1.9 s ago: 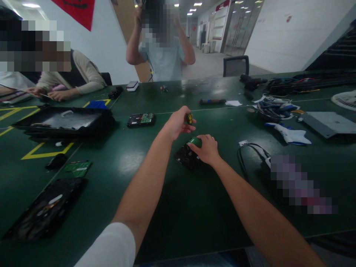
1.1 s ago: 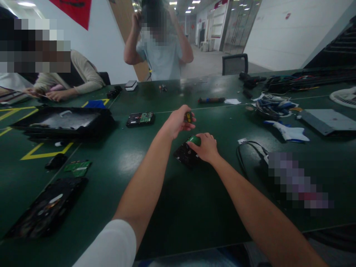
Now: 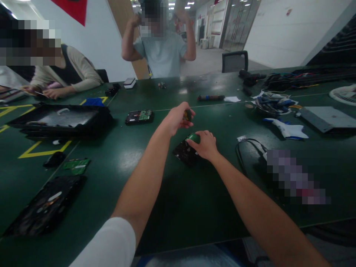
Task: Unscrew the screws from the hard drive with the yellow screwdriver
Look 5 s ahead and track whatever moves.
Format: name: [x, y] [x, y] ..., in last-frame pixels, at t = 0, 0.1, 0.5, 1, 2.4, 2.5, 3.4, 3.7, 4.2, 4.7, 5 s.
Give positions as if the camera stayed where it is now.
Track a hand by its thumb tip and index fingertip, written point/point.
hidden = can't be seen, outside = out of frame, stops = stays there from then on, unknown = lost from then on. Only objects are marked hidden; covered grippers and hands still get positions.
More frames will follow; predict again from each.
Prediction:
left hand: [191, 106]/[194, 113] [191, 107]/[194, 113] [192, 106]/[193, 113] [191, 105]/[193, 113] [198, 105]/[191, 113] [200, 106]/[190, 114] [195, 101]/[195, 112] [200, 107]/[193, 114] [198, 105]/[194, 112] [194, 106]/[194, 110] [193, 106]/[196, 111]

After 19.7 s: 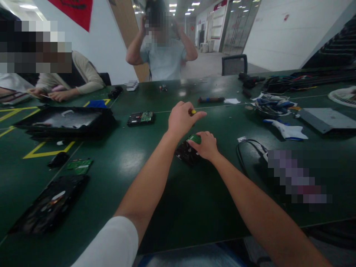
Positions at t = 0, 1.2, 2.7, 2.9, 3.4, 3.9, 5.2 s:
left hand: [205, 112]/[193, 114] [200, 115]/[201, 111] [200, 108]/[201, 113] [198, 108]/[199, 111] stops

